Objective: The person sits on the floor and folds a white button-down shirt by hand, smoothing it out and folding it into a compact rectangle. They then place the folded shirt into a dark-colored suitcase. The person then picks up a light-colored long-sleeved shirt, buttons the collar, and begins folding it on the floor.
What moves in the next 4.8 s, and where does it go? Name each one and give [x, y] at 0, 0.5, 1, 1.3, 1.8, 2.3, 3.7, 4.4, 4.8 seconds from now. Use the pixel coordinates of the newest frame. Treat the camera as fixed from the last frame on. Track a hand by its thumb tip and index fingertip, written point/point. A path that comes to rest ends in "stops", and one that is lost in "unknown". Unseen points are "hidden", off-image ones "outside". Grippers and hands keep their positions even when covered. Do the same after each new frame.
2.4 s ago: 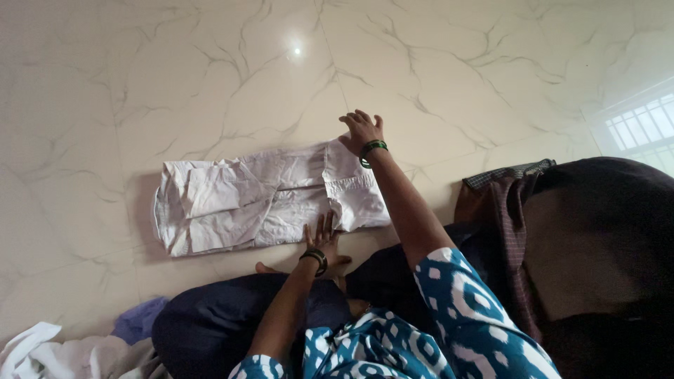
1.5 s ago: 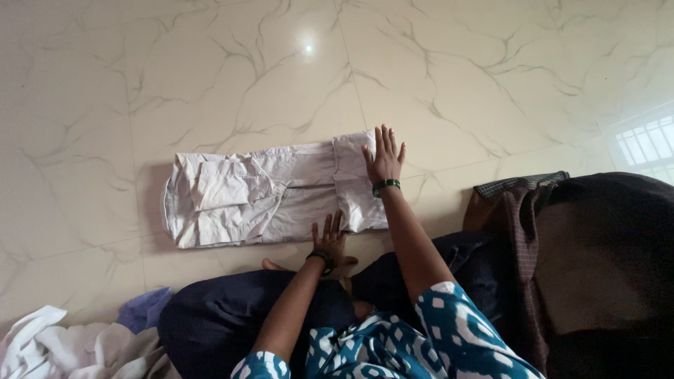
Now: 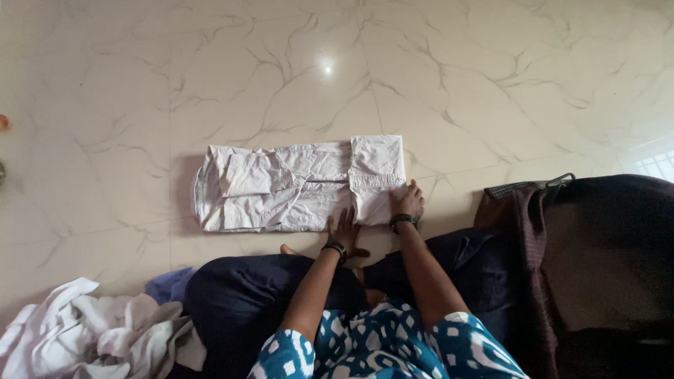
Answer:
white button-down shirt: [301, 185] [312, 183] [357, 179] [325, 180] [314, 176] [316, 177] [376, 172] [373, 180] [374, 179]
left hand: [368, 256]/[359, 222] [360, 236]/[362, 226] [345, 199]/[346, 187] [334, 176]/[346, 163] [264, 180]/[288, 169] [283, 177]/[274, 180] [331, 193]/[336, 198] [324, 203]/[326, 209] [336, 205]/[326, 210]
right hand: [393, 187]/[411, 181] [407, 179]/[406, 178] [445, 154]/[445, 141] [364, 157]/[374, 131] [280, 183]/[288, 159] [359, 210]/[356, 202] [410, 194]/[398, 207] [406, 211]/[411, 212] [416, 205]/[430, 207]

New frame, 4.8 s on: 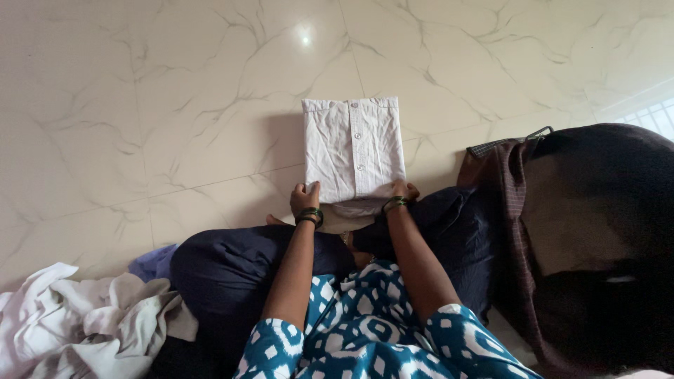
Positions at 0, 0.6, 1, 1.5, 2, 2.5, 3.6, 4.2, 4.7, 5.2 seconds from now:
white button-down shirt: [354, 153] [342, 143] [340, 149] [339, 144] [338, 148] [343, 145] stops
left hand: [318, 184]/[308, 190] [300, 180]/[297, 174] [304, 186]/[302, 188] [313, 182]/[311, 180] [310, 192]/[297, 195] [343, 171]/[338, 146] [332, 182]/[320, 163] [369, 212]/[351, 181] [364, 216]/[346, 187] [364, 221]/[346, 189]
right hand: [399, 178]/[412, 179] [394, 176]/[390, 167] [384, 180]/[383, 186] [384, 177]/[376, 177] [382, 184]/[387, 187] [348, 169]/[355, 147] [355, 170]/[367, 153] [337, 165]/[341, 139] [348, 135]/[360, 114] [356, 165]/[368, 145]

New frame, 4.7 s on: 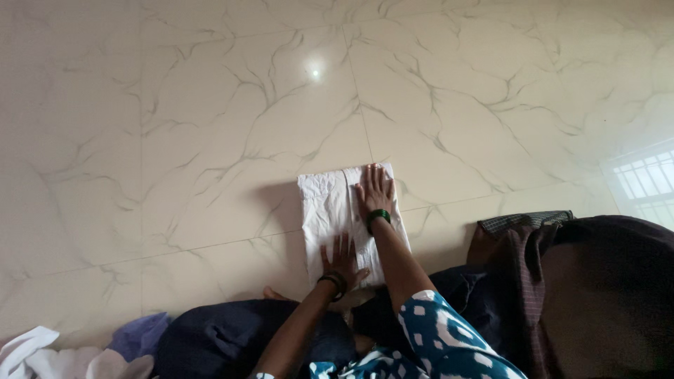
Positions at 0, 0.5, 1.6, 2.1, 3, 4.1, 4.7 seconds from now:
white button-down shirt: [351, 223] [351, 223] [351, 223] [344, 255] [354, 182] [341, 224] [336, 229]
left hand: [369, 271]/[351, 239] [368, 276]/[351, 240] [351, 215]/[336, 178] [338, 207]/[320, 183] [331, 157]/[344, 146] [326, 216]/[313, 203] [321, 208]/[323, 197]
right hand: [356, 185]/[369, 165] [363, 216]/[375, 196] [352, 263]/[355, 224] [356, 276]/[349, 235] [355, 258]/[350, 237] [381, 204]/[388, 194] [381, 197]/[381, 197]

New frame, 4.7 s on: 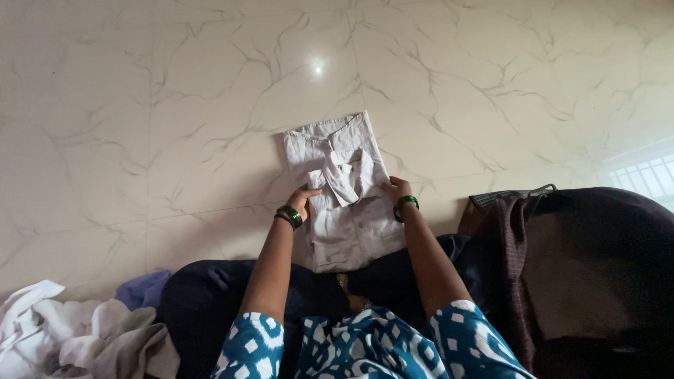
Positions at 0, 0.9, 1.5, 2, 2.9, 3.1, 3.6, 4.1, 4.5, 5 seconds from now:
white button-down shirt: [342, 195] [350, 195] [348, 195] [346, 193] [347, 201] [349, 201] [351, 210] [359, 213] [350, 204] [337, 202]
left hand: [321, 189]/[323, 180] [319, 171]/[341, 178] [323, 165]/[339, 173] [333, 159]/[325, 141] [330, 154]/[324, 136] [330, 153]/[329, 136] [339, 187]/[347, 179] [298, 175]/[312, 183] [304, 174]/[305, 173] [296, 195]/[284, 197]
right hand: [379, 183]/[379, 182] [412, 164]/[381, 174] [381, 188]/[377, 185] [375, 213]/[372, 200] [370, 232]/[369, 223] [368, 231]/[362, 218] [374, 218]/[368, 200] [380, 170]/[384, 164] [385, 170]/[386, 165] [385, 191]/[392, 189]

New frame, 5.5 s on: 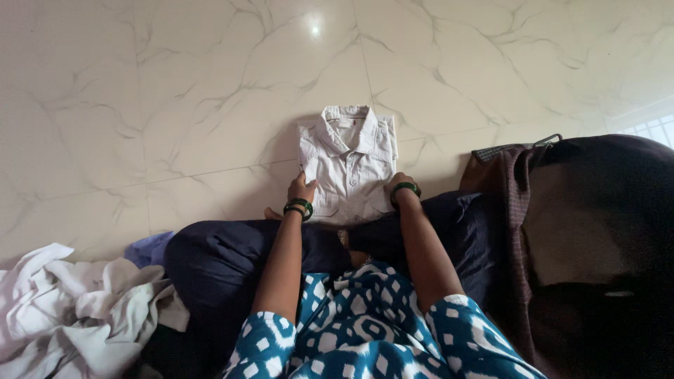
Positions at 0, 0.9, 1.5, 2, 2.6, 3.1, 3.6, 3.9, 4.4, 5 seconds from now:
left hand: [316, 181]/[307, 178] [310, 166]/[304, 151] [308, 169]/[304, 169] [319, 170]/[316, 157] [313, 171]/[298, 150] [316, 174]/[303, 149] [346, 194]/[338, 172] [350, 199]/[341, 176] [350, 195]/[340, 171] [339, 189]/[335, 174]
right hand: [388, 185]/[395, 184] [385, 165]/[390, 147] [387, 174]/[394, 167] [383, 164]/[386, 149] [384, 157]/[391, 154] [378, 164]/[391, 143] [347, 179]/[353, 158] [352, 160]/[362, 145] [359, 162]/[377, 144] [342, 205]/[357, 179]

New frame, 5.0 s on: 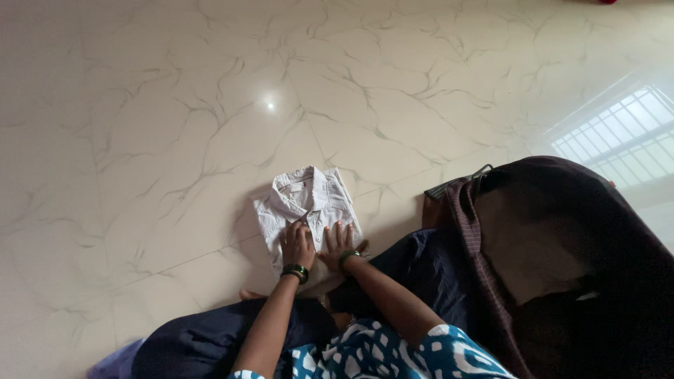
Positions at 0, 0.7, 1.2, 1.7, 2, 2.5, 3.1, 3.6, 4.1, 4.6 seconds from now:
left hand: [311, 239]/[305, 226] [286, 212]/[273, 194] [322, 231]/[304, 214] [321, 232]/[308, 215] [319, 234]/[309, 215] [298, 236]/[275, 220] [342, 249]/[333, 225] [344, 275]/[337, 245] [352, 278]/[342, 244] [340, 253]/[328, 232]
right hand: [317, 254]/[327, 227] [321, 276]/[333, 232] [321, 252]/[330, 219] [323, 232]/[326, 214] [320, 232]/[324, 212] [334, 220]/[354, 199] [316, 235]/[323, 215] [319, 219]/[323, 207] [329, 202]/[335, 182] [328, 218]/[340, 200]

